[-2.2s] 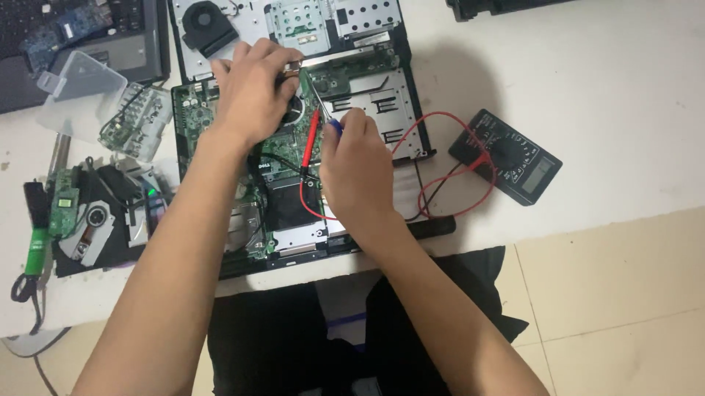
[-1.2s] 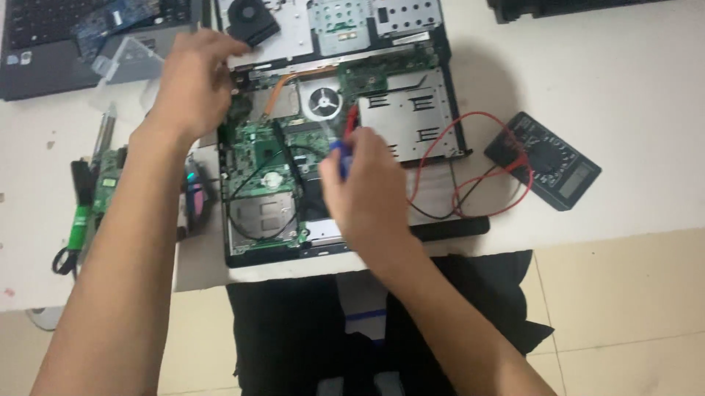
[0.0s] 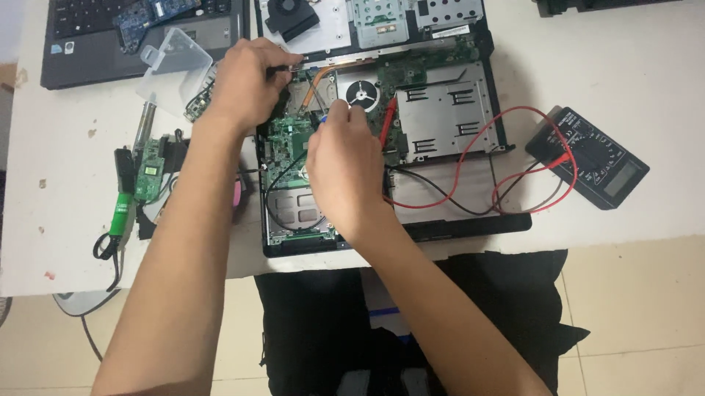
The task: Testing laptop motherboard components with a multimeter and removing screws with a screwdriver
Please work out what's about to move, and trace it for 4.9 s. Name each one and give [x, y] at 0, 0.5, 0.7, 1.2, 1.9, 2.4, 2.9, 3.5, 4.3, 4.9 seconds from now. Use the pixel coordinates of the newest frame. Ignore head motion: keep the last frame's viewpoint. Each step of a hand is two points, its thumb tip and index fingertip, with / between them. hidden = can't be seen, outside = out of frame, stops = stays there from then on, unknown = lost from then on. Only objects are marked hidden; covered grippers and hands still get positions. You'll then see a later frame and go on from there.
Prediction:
blue-handled screwdriver: [325, 119] [321, 128] [318, 122] [330, 123] [436, 165] [454, 174] [467, 175] [481, 147] [547, 126] outside
laptop base with exposed motherboard: [383, 148] [383, 148] [383, 148] [383, 148] [383, 148] [373, 152] [372, 149] [369, 81] outside outside
left hand: [286, 74]/[300, 58] [290, 77]/[303, 57] [290, 75]/[304, 58] [292, 75]/[304, 59] [292, 76]/[303, 61] [292, 77]/[303, 60] [290, 71]/[298, 58] [276, 4]/outside outside outside
right hand: [324, 131]/[331, 132] [317, 138]/[325, 135] [315, 138]/[324, 133] [329, 140]/[337, 119] [433, 177]/[435, 163] [454, 186]/[458, 172] [465, 184]/[473, 170] [478, 159]/[495, 139] [524, 145]/[549, 102] outside

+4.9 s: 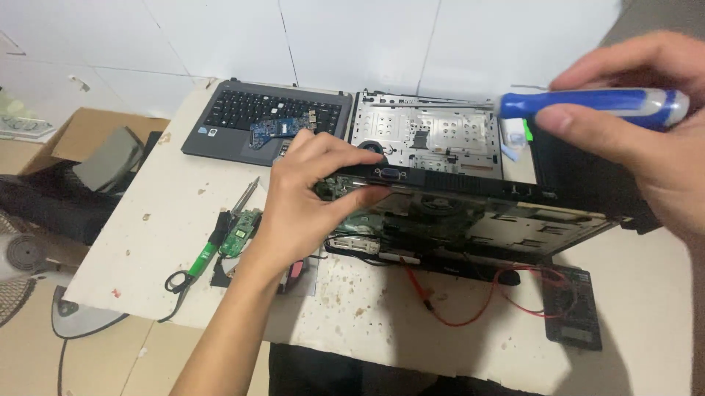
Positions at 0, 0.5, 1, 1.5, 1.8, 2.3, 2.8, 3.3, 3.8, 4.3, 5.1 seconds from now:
blue-handled screwdriver: [518, 106] outside outside outside outside [600, 221] [569, 210] [522, 232] [525, 215] [494, 226] [501, 224]
laptop base with exposed motherboard: [452, 218] [460, 215] [447, 215] [454, 225] [449, 224] [435, 192] [419, 229] [406, 260] stops
left hand: [387, 190]/[381, 162] [395, 179]/[383, 153] [398, 175]/[384, 147] [398, 188]/[380, 157] [399, 179]/[380, 149] [348, 169]/[345, 154] [354, 175]/[342, 177] [347, 216]/[329, 210] [344, 222]/[327, 223] [345, 229]/[327, 222] [350, 237]/[327, 214]
right hand: [544, 113]/[569, 84] outside outside outside outside [565, 195]/[570, 210] [536, 199]/[547, 213] [496, 230]/[517, 253] [509, 223]/[506, 200] [484, 231]/[484, 206] [492, 229]/[492, 206]

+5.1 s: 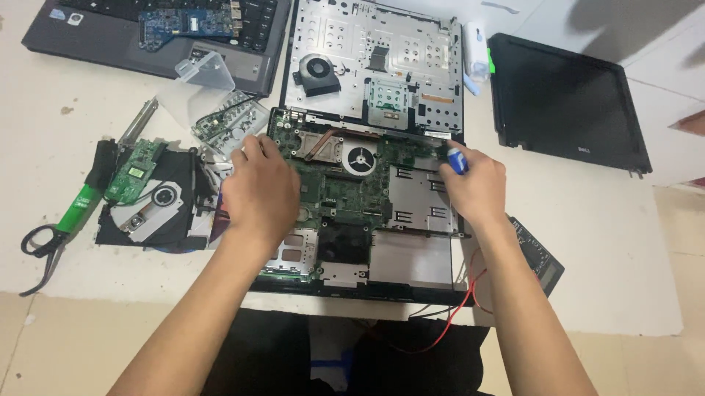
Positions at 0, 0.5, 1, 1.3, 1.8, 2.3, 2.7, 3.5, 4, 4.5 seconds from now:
blue-handled screwdriver: [457, 163] [548, 111] [513, 89] [500, 92] [499, 94] [507, 99] [513, 104] [509, 103] [507, 100] [505, 98]
left hand: [291, 176]/[260, 147] [404, 165]/[405, 135] [446, 153]/[448, 138] [446, 152]/[446, 139] [443, 147]/[443, 140] stops
right hand: [448, 167]/[449, 143] [587, 52]/[565, 67] [550, 41]/[547, 71] [535, 50]/[534, 75] [530, 48]/[534, 77] [544, 56]/[546, 82] [555, 65]/[552, 89] [551, 62]/[545, 88] [547, 58]/[547, 83] [542, 53]/[545, 77]

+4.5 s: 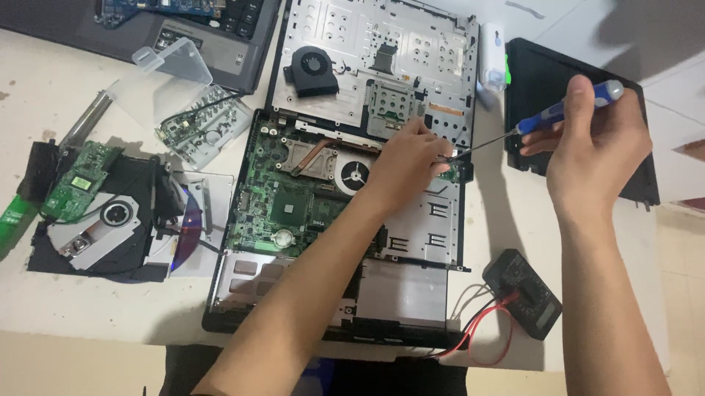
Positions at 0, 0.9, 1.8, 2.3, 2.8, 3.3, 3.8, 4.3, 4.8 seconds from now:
blue-handled screwdriver: [528, 125] [577, 127] [325, 255] [319, 277] [332, 289] [339, 277] [455, 290] [468, 298] [584, 217]
left hand: [445, 169]/[447, 159] [482, 241]/[476, 272] [175, 205]/[198, 194] [192, 213]/[212, 203] [248, 224]/[270, 210] [271, 225]/[297, 206] [398, 272]/[415, 276] [420, 286]/[450, 301] [426, 188]/[431, 179]
right hand: [581, 80]/[579, 107] [645, 82]/[621, 111] [373, 265]/[367, 244] [355, 298]/[359, 276] [363, 299]/[348, 297] [368, 296]/[362, 277] [487, 299]/[531, 290] [473, 299]/[494, 261] [640, 195]/[680, 184]

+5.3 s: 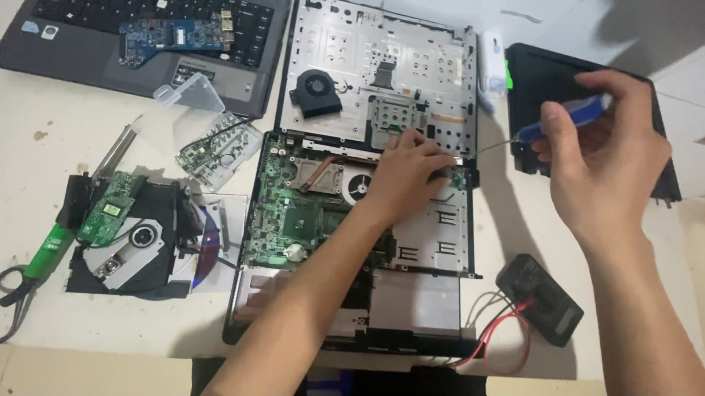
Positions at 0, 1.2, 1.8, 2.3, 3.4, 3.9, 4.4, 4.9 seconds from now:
blue-handled screwdriver: [529, 133] [517, 132] [518, 133] [516, 130] [505, 134] [508, 124] [506, 137] [511, 135]
right hand: [554, 104]/[582, 83] [539, 92]/[563, 86] [544, 92]/[567, 87] [532, 107]/[553, 76] [507, 114]/[527, 124] [480, 131]/[511, 111] [510, 115]/[533, 132] [516, 109]/[538, 130]

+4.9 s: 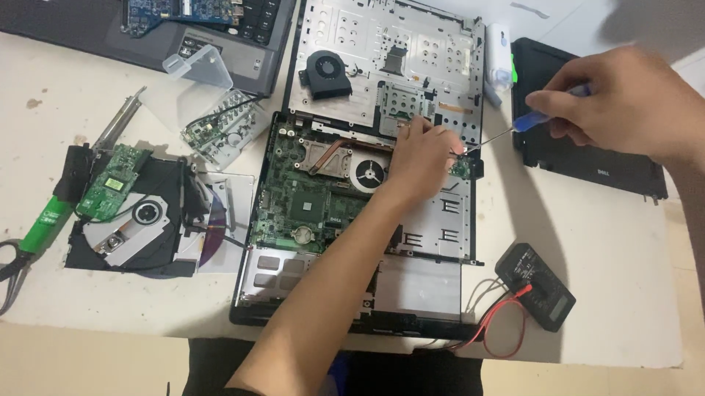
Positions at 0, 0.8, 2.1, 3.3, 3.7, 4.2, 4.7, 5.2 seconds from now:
blue-handled screwdriver: [524, 123] [527, 125] [527, 123] [520, 123] [521, 124] [518, 133] [531, 139] [545, 140]
right hand: [531, 97]/[550, 119] [537, 98]/[554, 119] [547, 126]/[532, 117] [527, 129]/[522, 119] [506, 134]/[530, 103] [499, 123]/[528, 122] [536, 125]/[544, 134] [548, 136]/[560, 136]

